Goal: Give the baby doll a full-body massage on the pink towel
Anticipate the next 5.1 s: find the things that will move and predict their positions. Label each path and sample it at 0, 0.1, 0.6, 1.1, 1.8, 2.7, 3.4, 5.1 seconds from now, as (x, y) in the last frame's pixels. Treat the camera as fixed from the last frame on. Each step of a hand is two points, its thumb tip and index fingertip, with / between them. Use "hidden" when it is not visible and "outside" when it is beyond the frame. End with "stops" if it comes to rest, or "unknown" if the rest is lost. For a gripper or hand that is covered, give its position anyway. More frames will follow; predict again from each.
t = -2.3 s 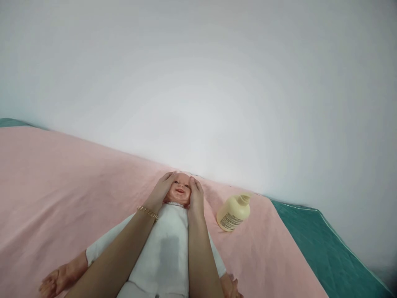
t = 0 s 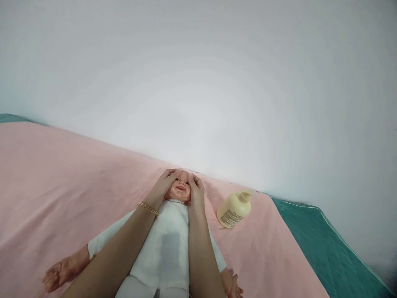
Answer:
left hand: (181, 170)/(179, 171) (183, 173)/(178, 171) (180, 171)/(178, 171) (180, 169)/(179, 172) (179, 171)/(179, 171) (183, 174)/(178, 172) (178, 170)/(179, 171) (172, 181)/(173, 179)

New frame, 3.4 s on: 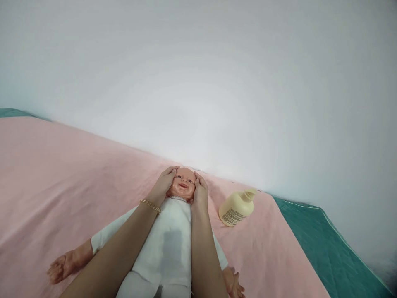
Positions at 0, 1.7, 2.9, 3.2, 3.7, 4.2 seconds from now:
left hand: (180, 168)/(181, 168) (175, 179)/(176, 177) (175, 180)/(172, 170) (181, 187)/(173, 170) (177, 184)/(172, 170) (176, 182)/(171, 170)
right hand: (194, 176)/(193, 172) (193, 189)/(196, 180) (196, 186)/(198, 178) (187, 188)/(198, 178) (191, 186)/(198, 178) (190, 187)/(199, 179)

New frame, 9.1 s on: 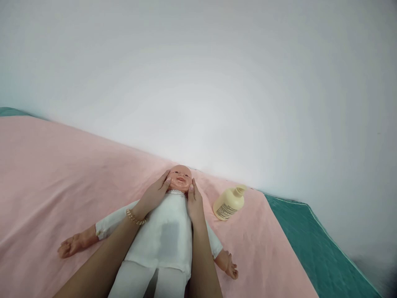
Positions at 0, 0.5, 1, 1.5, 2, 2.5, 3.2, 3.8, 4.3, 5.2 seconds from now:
left hand: (171, 176)/(169, 169) (173, 176)/(171, 169) (180, 184)/(175, 170) (173, 178)/(170, 168) (169, 175)/(170, 169) (169, 176)/(163, 166) (237, 177)/(230, 184) (219, 182)/(216, 177) unknown
right hand: (192, 182)/(193, 177) (190, 181)/(193, 176) (181, 185)/(193, 177) (190, 182)/(193, 177) (193, 182)/(193, 176) (192, 186)/(194, 179) (244, 207)/(253, 186) (238, 206)/(246, 184) (240, 200)/(248, 185) (186, 208)/(170, 190)

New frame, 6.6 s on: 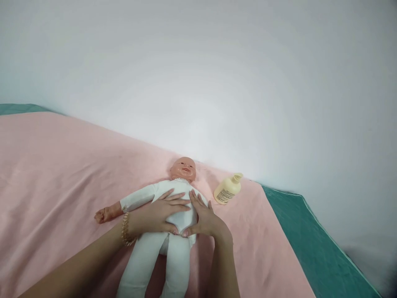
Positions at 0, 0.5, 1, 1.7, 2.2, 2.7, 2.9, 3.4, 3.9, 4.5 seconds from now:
left hand: (182, 231)/(191, 210) (164, 227)/(169, 186) (161, 226)/(166, 187) (178, 226)/(193, 220) (177, 230)/(184, 191) (164, 224)/(168, 185) (165, 224)/(168, 185) (172, 218)/(175, 187) (181, 237)/(193, 207) (164, 221)/(167, 184)
right hand: (180, 236)/(190, 191) (181, 222)/(193, 191) (164, 209)/(169, 188) (187, 221)/(189, 203) (181, 233)/(193, 192) (171, 236)/(173, 203) (160, 228)/(160, 204) (179, 216)/(190, 188) (184, 230)/(194, 191) (174, 238)/(171, 210)

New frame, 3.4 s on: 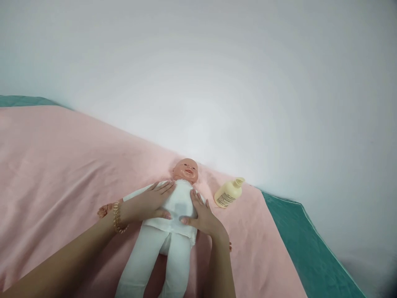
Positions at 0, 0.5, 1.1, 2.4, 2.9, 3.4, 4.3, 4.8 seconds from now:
left hand: (173, 218)/(177, 188) (182, 238)/(194, 209) (164, 221)/(169, 184) (148, 224)/(154, 206) unknown
right hand: (180, 217)/(192, 190) (184, 231)/(195, 192) (175, 239)/(173, 210) (210, 252)/(206, 233) unknown

